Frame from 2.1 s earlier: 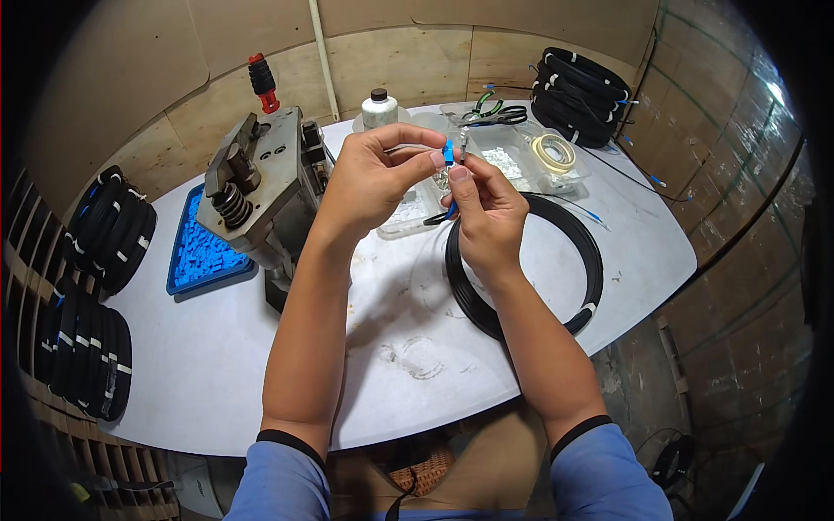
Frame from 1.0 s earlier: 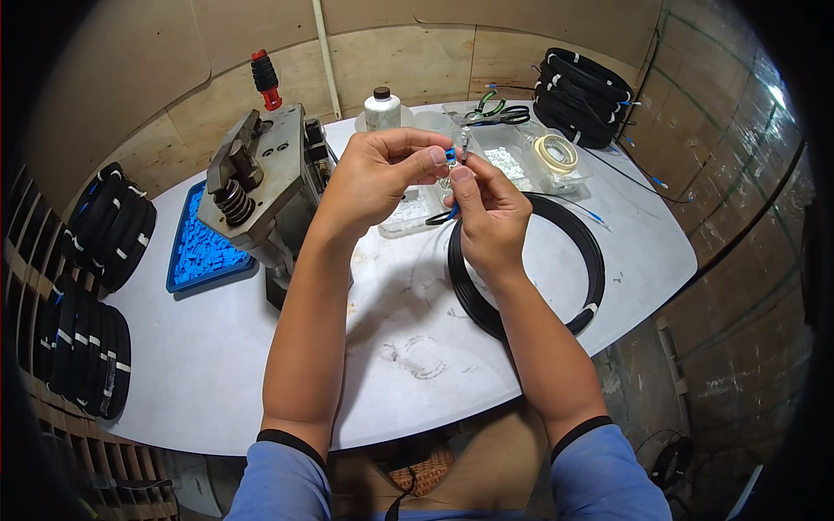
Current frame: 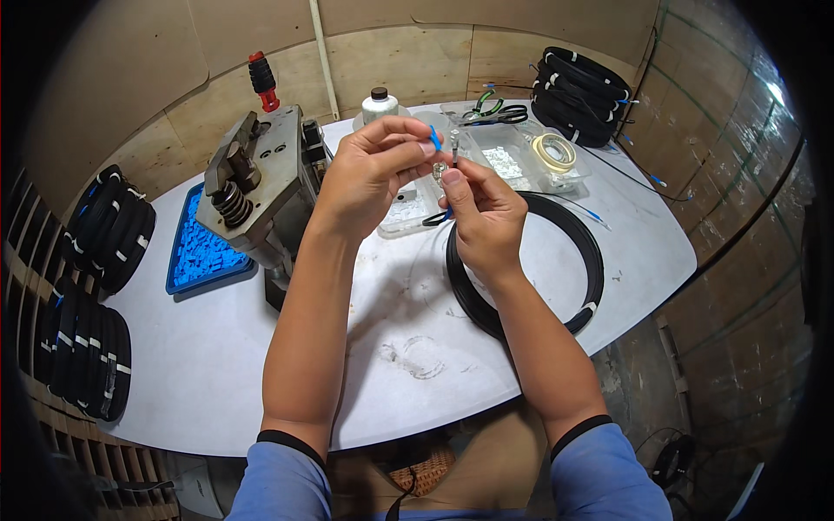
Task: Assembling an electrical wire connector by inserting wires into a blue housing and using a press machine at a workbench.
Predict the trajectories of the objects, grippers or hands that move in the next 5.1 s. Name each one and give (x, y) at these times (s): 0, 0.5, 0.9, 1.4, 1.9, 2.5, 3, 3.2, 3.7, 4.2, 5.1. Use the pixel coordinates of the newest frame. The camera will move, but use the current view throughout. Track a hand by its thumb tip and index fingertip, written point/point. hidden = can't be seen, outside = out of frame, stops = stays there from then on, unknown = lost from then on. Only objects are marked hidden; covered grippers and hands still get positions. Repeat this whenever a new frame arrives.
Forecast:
blue connector housing: (435, 138) (429, 131) (427, 136) (439, 137) (416, 123) (435, 147) (440, 142) (439, 142) (442, 146) (441, 150) (433, 143)
black cable with blue boot: (451, 199) (442, 199) (442, 200) (445, 194) (431, 182) (442, 191) (446, 192) (445, 191) (449, 192) (446, 192) (442, 190)
left hand: (425, 150)/(427, 134) (415, 138)/(417, 116) (414, 140)/(418, 118) (437, 152)/(436, 125) (410, 130)/(409, 107) (429, 148)/(431, 132) (430, 145)/(435, 126) (429, 143)/(434, 125) (431, 146)/(439, 127) (427, 141)/(450, 144) (423, 139)/(443, 147)
right hand: (448, 175)/(443, 164) (437, 186)/(433, 189) (436, 186)/(433, 190) (443, 176)/(430, 184) (426, 189)/(418, 181) (438, 178)/(442, 173) (445, 173)/(443, 171) (441, 176)/(430, 185) (448, 173)/(431, 185) (443, 174)/(427, 190) (440, 180)/(428, 190)

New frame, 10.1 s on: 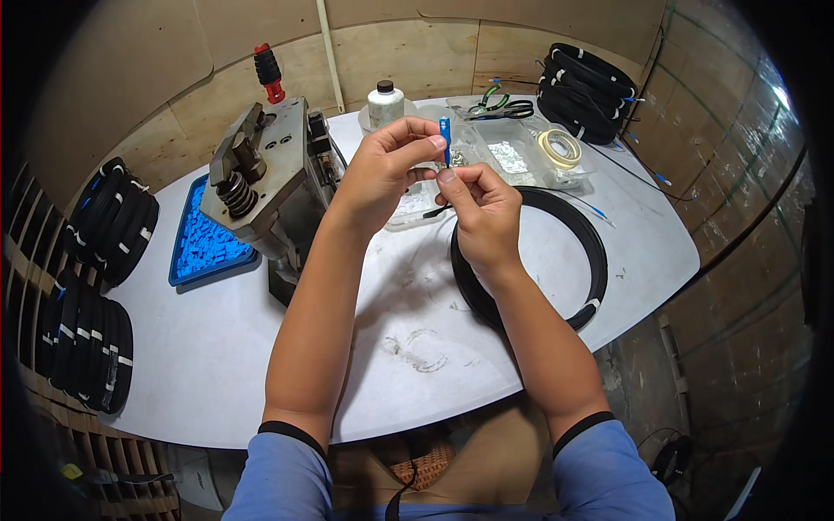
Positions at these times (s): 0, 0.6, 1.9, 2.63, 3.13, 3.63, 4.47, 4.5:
left hand: (436, 140)/(441, 136) (436, 141)/(440, 137) (437, 143)/(444, 141) (444, 144)/(449, 145) (446, 141)/(446, 143) (443, 137)/(444, 139) (446, 144)/(458, 145) (446, 143)/(459, 144)

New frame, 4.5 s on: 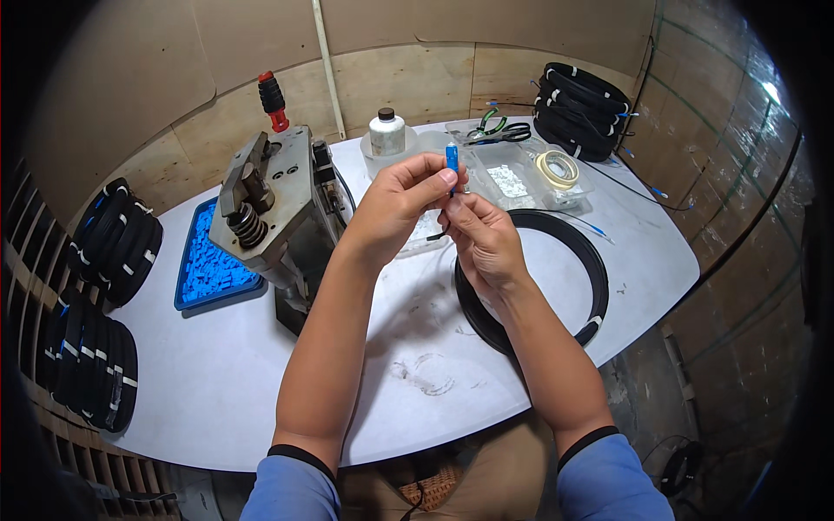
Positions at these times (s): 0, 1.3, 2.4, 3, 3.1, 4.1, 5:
left hand: (448, 173)/(461, 173) (437, 165)/(448, 165) (436, 165)/(445, 166) (434, 163)/(449, 163) (437, 163)/(451, 164) (441, 163)/(455, 167) (447, 170)/(454, 170)

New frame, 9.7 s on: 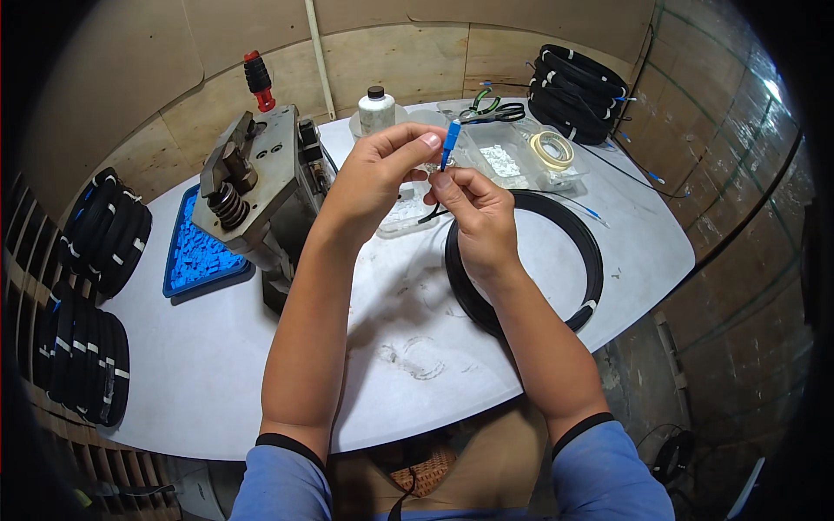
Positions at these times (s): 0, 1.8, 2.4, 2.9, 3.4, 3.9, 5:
blue connector housing: (452, 134) (434, 139) (434, 139) (436, 139) (436, 137) (436, 138) (444, 133)

